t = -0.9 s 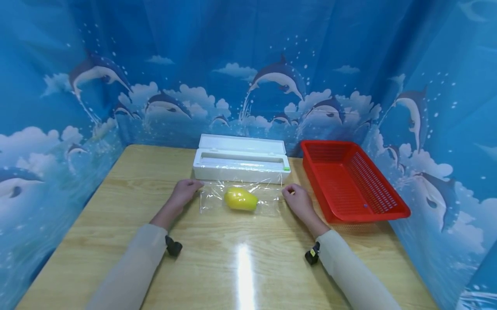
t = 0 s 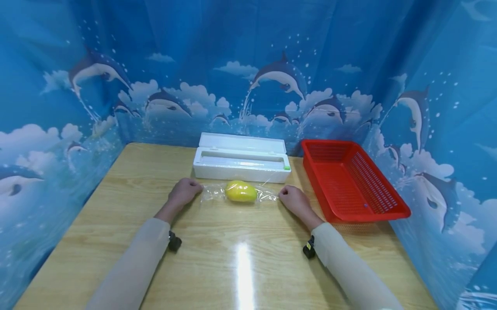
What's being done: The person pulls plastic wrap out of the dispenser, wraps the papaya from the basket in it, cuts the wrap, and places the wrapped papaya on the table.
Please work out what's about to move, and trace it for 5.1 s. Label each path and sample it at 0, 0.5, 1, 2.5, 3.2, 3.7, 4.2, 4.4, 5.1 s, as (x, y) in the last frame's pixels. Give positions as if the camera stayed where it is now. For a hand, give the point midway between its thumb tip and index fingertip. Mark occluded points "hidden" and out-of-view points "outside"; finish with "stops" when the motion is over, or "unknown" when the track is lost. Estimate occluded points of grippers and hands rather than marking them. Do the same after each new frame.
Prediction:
yellow papaya: (241, 192) (241, 191) (241, 191) (241, 190) (241, 186) (243, 182) stops
clear plastic wrap sheet: (241, 192) (239, 191) (239, 190) (240, 189) (238, 185) (242, 181) stops
left hand: (200, 189) (199, 188) (201, 185) (234, 187) (233, 185) (234, 181) (234, 179) (235, 179) (239, 176)
right hand: (281, 195) (278, 192) (278, 193) (250, 192) (251, 187) (251, 182) (252, 181) (252, 181) (258, 179)

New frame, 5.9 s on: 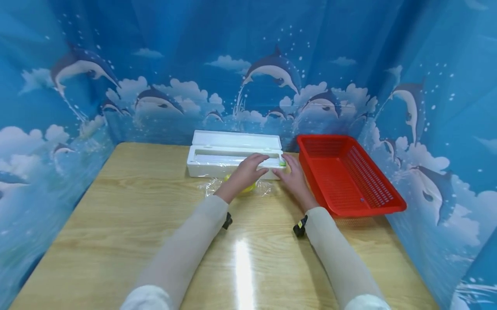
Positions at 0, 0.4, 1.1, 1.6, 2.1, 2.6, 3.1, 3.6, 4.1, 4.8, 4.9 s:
left hand: (269, 164) (276, 162) (284, 162) (283, 163) (282, 162) (280, 165) (260, 163) (229, 162) (205, 160) (195, 158) (199, 159)

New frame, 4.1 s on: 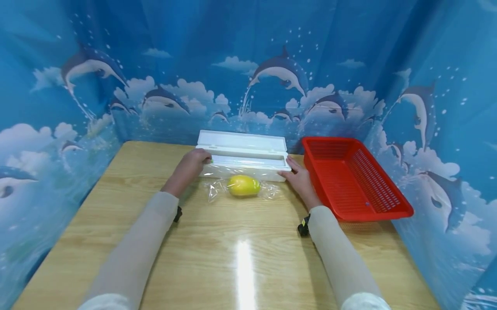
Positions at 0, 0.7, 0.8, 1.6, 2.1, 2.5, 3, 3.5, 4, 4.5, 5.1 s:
left hand: (210, 161) (201, 158) (204, 159) (208, 165) (207, 169) (208, 174) (206, 184) (209, 191) (214, 190) stops
right hand: (283, 163) (282, 163) (282, 164) (279, 170) (279, 181) (283, 186) (280, 195) (274, 194) (268, 198) stops

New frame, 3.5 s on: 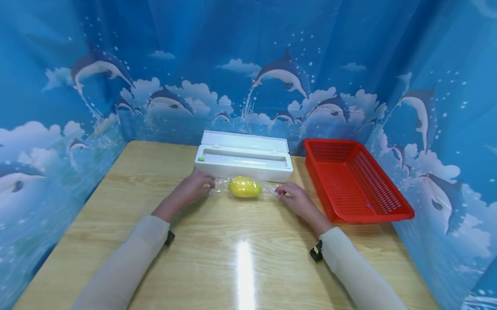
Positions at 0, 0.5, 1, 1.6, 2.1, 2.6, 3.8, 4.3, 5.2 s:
yellow papaya: (245, 187) (244, 186) (244, 186) (244, 188) (245, 187) (245, 186) (247, 195) stops
clear plastic wrap sheet: (245, 187) (244, 186) (244, 186) (244, 188) (245, 187) (245, 186) (249, 201) (251, 202) (250, 207)
left hand: (212, 190) (217, 190) (218, 191) (219, 188) (219, 187) (219, 180) (243, 186) (248, 189) (250, 190)
right hand: (276, 194) (269, 198) (269, 197) (267, 195) (268, 195) (267, 183) (252, 187) (256, 191) (254, 229)

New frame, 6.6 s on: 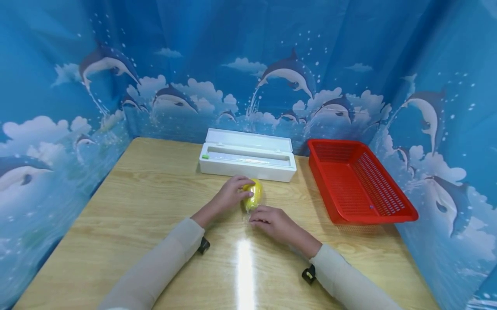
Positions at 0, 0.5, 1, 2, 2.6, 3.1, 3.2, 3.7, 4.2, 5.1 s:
right hand: (249, 224) (253, 200) (253, 193) (252, 193) (253, 192) (253, 190) (253, 189) stops

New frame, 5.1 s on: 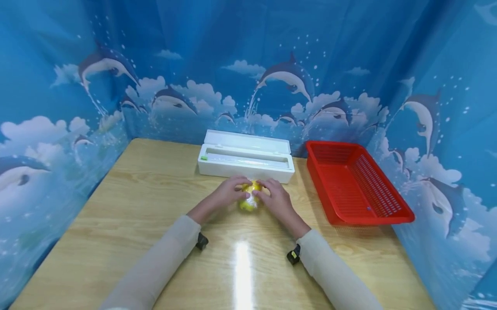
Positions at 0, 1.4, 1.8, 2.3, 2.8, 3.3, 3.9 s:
right hand: (254, 187) (257, 194) (258, 211) (250, 218) (250, 209) (255, 192) (255, 194)

